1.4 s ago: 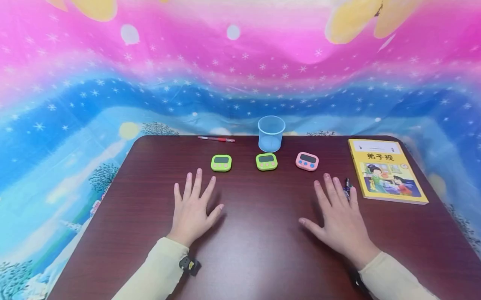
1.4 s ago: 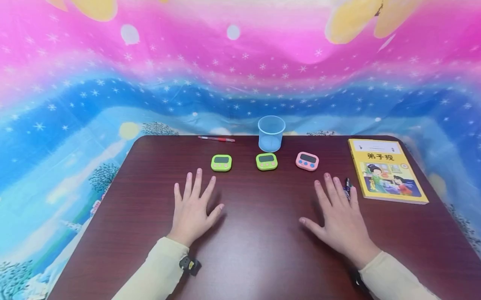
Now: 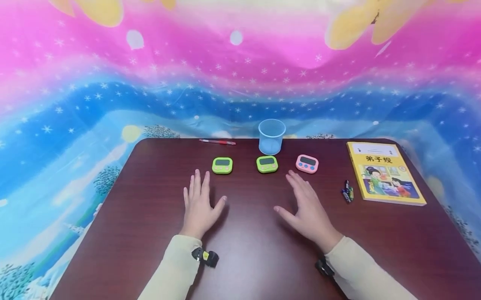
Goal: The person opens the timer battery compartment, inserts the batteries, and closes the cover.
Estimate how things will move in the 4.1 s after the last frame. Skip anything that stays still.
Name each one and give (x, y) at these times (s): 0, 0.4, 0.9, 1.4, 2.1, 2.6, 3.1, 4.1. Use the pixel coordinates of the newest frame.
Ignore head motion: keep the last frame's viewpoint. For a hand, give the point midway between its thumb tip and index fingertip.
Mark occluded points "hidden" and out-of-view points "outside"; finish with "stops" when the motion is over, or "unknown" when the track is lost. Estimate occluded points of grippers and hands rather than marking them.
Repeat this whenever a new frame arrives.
green digital timer: (222, 165) (222, 165) (222, 165) (222, 165) (222, 165) (222, 166) (223, 166) (238, 182)
left hand: (218, 185) (218, 177) (217, 173) (217, 169) (219, 166) (219, 166) (221, 168) (237, 185)
right hand: (284, 192) (270, 189) (250, 183) (238, 177) (233, 166) (232, 166) (232, 167) (248, 184)

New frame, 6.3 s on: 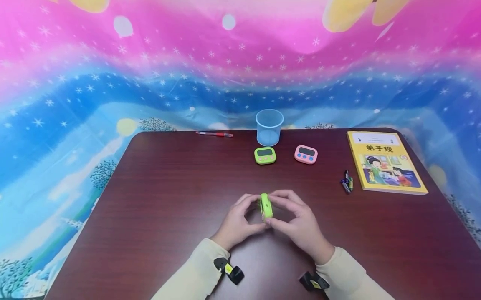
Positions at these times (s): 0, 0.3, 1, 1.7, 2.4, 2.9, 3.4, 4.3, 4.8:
green digital timer: (266, 207) (266, 206) (268, 205) (265, 205) (267, 202) (265, 198) (268, 197) (276, 208) (274, 211)
green battery cover: hidden hidden hidden hidden (268, 210) (268, 205) (274, 203) (285, 208) (283, 208)
left hand: (270, 212) (271, 212) (269, 207) (267, 205) (264, 204) (262, 203) (266, 205) (270, 211) (273, 215)
right hand: (268, 209) (269, 207) (270, 208) (270, 210) (278, 204) stops

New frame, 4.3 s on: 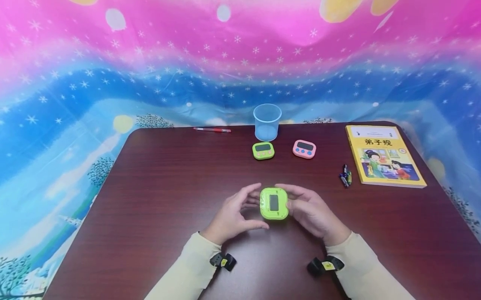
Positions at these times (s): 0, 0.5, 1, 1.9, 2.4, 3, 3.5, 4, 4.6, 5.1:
green digital timer: (274, 203) (272, 206) (259, 193) (271, 201) (268, 203) (267, 208) (267, 212) (267, 211) (270, 212) (271, 215)
green battery cover: (283, 203) (281, 204) (265, 185) (272, 191) (268, 193) (267, 198) (267, 199) (266, 198) (269, 198) (272, 200)
left hand: (268, 207) (271, 211) (259, 199) (263, 193) (264, 197) (263, 200) (263, 203) (263, 202) (271, 209) (273, 213)
right hand: (282, 196) (279, 197) (272, 196) (282, 192) (278, 195) (274, 199) (274, 203) (275, 199) (277, 199) (279, 201)

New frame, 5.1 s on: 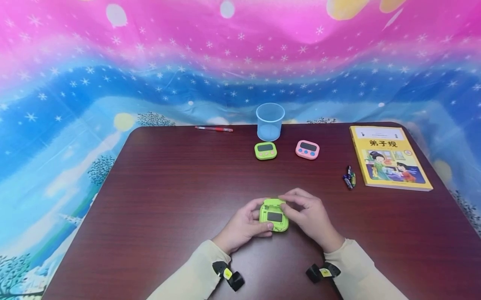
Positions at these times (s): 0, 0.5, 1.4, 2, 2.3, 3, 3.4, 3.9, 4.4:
green digital timer: (274, 217) (260, 211) stops
green battery cover: (274, 202) (282, 193) (278, 192) stops
green battery: (353, 179) (353, 179) (353, 179) (353, 179) (353, 179) (352, 179) (352, 180) (351, 179) (304, 182)
black battery: (349, 171) (349, 171) (349, 171) (349, 171) (349, 171) (348, 172) (348, 172) (336, 170) (322, 166)
black battery: (348, 182) (348, 182) (348, 182) (348, 182) (348, 182) (347, 183) (347, 184) (333, 187) hidden
left hand: (275, 214) (262, 208) stops
right hand: (282, 203) (292, 194) (289, 194) (290, 189) (297, 185) (346, 172) (357, 177) (355, 181) (310, 185)

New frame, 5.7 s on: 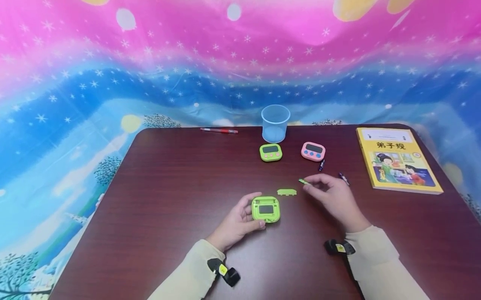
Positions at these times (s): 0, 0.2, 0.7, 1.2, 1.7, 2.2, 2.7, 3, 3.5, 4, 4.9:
green battery: (305, 182) (295, 188) (279, 198) (271, 203) stops
right hand: (309, 183) (297, 189) (281, 201) (275, 205) (273, 203) (280, 200) (279, 203) (278, 206) (278, 203) (282, 196) (290, 190)

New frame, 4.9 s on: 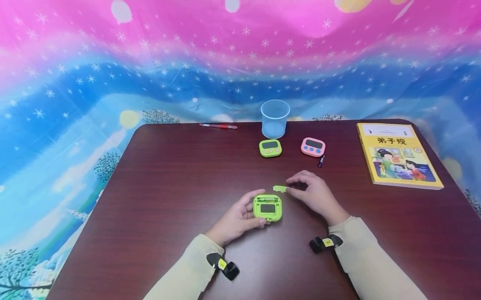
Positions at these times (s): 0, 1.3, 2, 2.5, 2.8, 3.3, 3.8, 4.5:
green battery cover: (280, 188) (277, 184) (268, 196) (266, 200) (266, 200) (265, 198) (258, 195) (259, 198)
left hand: (267, 206) (267, 207) (267, 207) (268, 208) (268, 208) (266, 206) (259, 193) (261, 198)
right hand: (289, 186) (284, 187) (276, 197) (273, 200) (273, 201) (271, 197) (263, 198) (264, 202)

